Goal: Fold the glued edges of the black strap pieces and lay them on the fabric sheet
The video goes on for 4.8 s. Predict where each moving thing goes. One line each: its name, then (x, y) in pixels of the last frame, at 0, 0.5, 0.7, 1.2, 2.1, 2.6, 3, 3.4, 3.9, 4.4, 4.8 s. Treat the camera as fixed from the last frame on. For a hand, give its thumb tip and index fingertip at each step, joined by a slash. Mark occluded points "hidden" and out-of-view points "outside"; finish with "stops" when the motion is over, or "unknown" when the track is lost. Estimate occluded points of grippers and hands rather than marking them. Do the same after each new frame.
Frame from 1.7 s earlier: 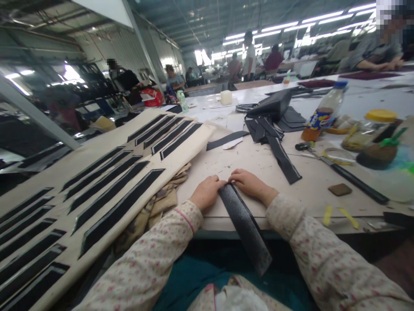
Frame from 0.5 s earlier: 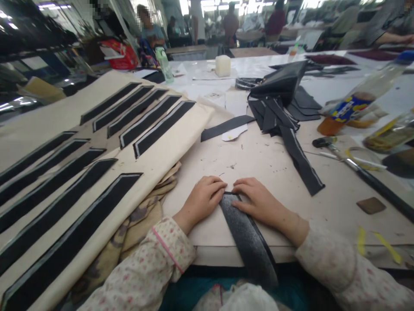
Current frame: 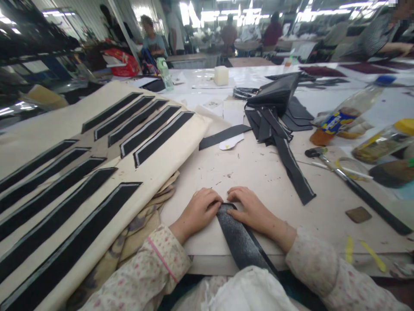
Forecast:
black strap piece: (245, 246) (235, 235) (246, 219) (232, 218) (247, 217) (247, 215) (250, 218) (236, 221) (234, 223) (234, 223) (243, 221)
left hand: (220, 203)/(223, 205) (202, 188)/(205, 189) (198, 194)/(201, 196) (195, 215)/(204, 204) (198, 211)/(203, 214) (197, 218)/(204, 216) (198, 208)/(205, 197) (207, 215)/(214, 210) (209, 218)/(223, 215) (210, 220)/(220, 218) (228, 217)/(225, 213)
right hand: (230, 212)/(228, 202) (246, 248)/(230, 214) (271, 229)/(252, 204) (219, 211)/(212, 201) (215, 214)/(208, 214) (216, 219)/(210, 216) (216, 218)/(211, 216) (234, 211)/(224, 207) (236, 216)/(226, 214) (238, 218)/(227, 214) (255, 215)/(243, 209)

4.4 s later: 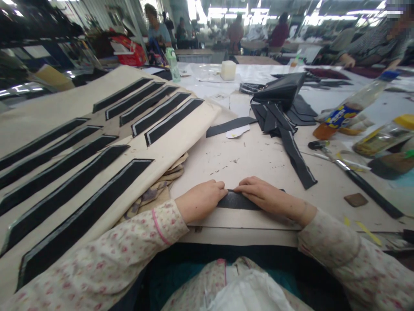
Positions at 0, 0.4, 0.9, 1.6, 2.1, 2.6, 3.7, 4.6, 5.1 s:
black strap piece: (241, 200) (248, 200) (250, 202) (250, 204) (256, 203) (244, 200) (227, 212) (229, 204) (229, 205)
left hand: (218, 197)/(227, 197) (234, 195)/(231, 193) (236, 194)/(246, 195) (242, 203)/(249, 200) (254, 200)/(252, 201) (261, 206)/(265, 205) (235, 200)/(240, 202) (252, 180)/(261, 173) (255, 183)/(262, 180)
right hand: (245, 196)/(234, 193) (261, 195)/(249, 190) (263, 196)/(252, 193) (264, 200)/(250, 199) (282, 197)/(269, 194) (282, 203)/(269, 201) (256, 184)/(250, 164) (270, 182)/(263, 179) (269, 183)/(262, 182)

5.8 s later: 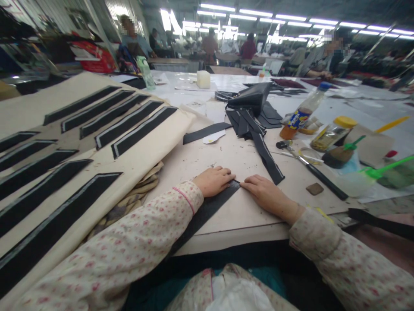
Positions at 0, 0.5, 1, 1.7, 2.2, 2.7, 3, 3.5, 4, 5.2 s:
black strap piece: (208, 210) (207, 210) (207, 211) (206, 211) (206, 212) (207, 210) (207, 209) (224, 193) (218, 181) (218, 182)
left hand: (231, 185)/(236, 177) (229, 185)/(230, 176) (229, 185)/(227, 179) (229, 185)/(226, 177) (228, 185)/(226, 178) (229, 185)/(226, 178) (231, 186)/(227, 179) (248, 185)/(239, 178) (246, 187)/(248, 189) (248, 191)/(248, 191)
right hand: (250, 190)/(240, 187) (238, 181)/(231, 178) (237, 183)/(230, 182) (237, 183)/(228, 180) (237, 184)/(229, 184) (243, 186)/(232, 186) (251, 184)/(243, 185) (252, 182)/(252, 185) (259, 189)/(259, 192) (263, 185)/(257, 185)

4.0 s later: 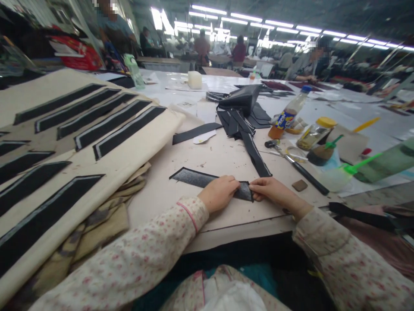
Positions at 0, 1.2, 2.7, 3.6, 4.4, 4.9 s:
black strap piece: (208, 181) (209, 182) (210, 183) (218, 184) stops
small hammer with black handle: (296, 166) (296, 166) (296, 166) (290, 161) (221, 177) (212, 178)
left hand: (234, 186)/(236, 188) (236, 190)/(237, 190) (233, 188)/(233, 191) (173, 167)/(176, 158) (165, 168)/(170, 159) (164, 167)/(169, 157)
right hand: (247, 188)/(247, 191) (251, 184)/(246, 184) (254, 194)/(247, 191) (298, 170)/(294, 163) (230, 187)/(227, 177) (220, 185)/(217, 174)

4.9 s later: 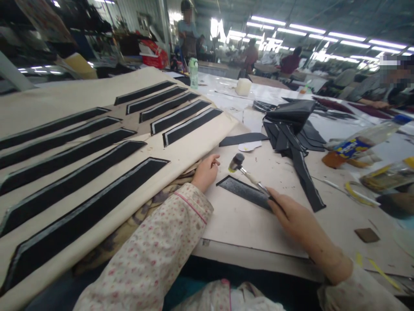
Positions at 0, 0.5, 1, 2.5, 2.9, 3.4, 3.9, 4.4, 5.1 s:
black strap piece: (253, 195) (253, 195) (256, 198) (253, 203) (258, 203) (253, 199) (265, 202) (270, 202) (272, 203)
small hammer with black handle: (267, 192) (257, 199) (291, 212) (329, 183) (334, 187) (343, 194) stops
small white chalk stick: hidden hidden hidden hidden hidden (256, 193) (246, 197) (235, 195) (237, 199)
left hand: (214, 165)/(220, 157) (213, 156)/(216, 152) (225, 175)/(232, 174) (231, 181)/(231, 184) (236, 185)/(234, 189) (235, 188)/(240, 191) (228, 189)/(234, 188) (229, 192)/(234, 192) (229, 192)/(234, 192)
right hand: (271, 201)/(266, 188) (261, 210)/(254, 195) (297, 225)/(291, 209) (334, 181)/(328, 180) (339, 182)/(332, 181) (266, 201)/(257, 197) (256, 204)/(248, 200) (239, 198)/(238, 199) (241, 203)/(238, 202)

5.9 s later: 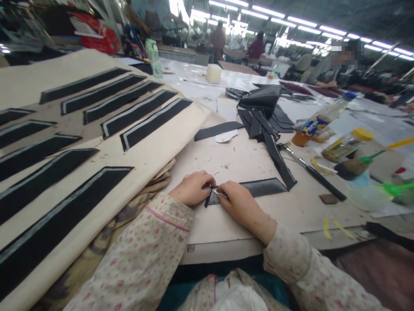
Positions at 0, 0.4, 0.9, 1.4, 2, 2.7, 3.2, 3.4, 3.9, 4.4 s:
black strap piece: (249, 189) (240, 191) (240, 190) (241, 190) (249, 188) (239, 196) (243, 187) (262, 150) (271, 120) (271, 120)
small white chalk stick: (216, 192) (267, 182) (249, 185) (262, 182) (215, 195) (249, 166) stops
left hand: (209, 189)/(215, 187) (208, 188)/(215, 189) (210, 188)/(215, 188) (209, 188)/(215, 188) (209, 189)/(214, 187) (211, 191)/(212, 187) (209, 174)/(211, 175) (203, 162)/(204, 160) (206, 169)/(208, 167) (209, 173)/(210, 172)
right hand: (222, 194)/(220, 195) (268, 184)/(267, 184) (255, 187)/(253, 188) (266, 185)/(263, 185) (218, 200)/(216, 201) (257, 177)/(257, 172) (280, 182)/(276, 183) (292, 149)/(283, 150) (294, 128)/(291, 128) (285, 169)/(287, 168)

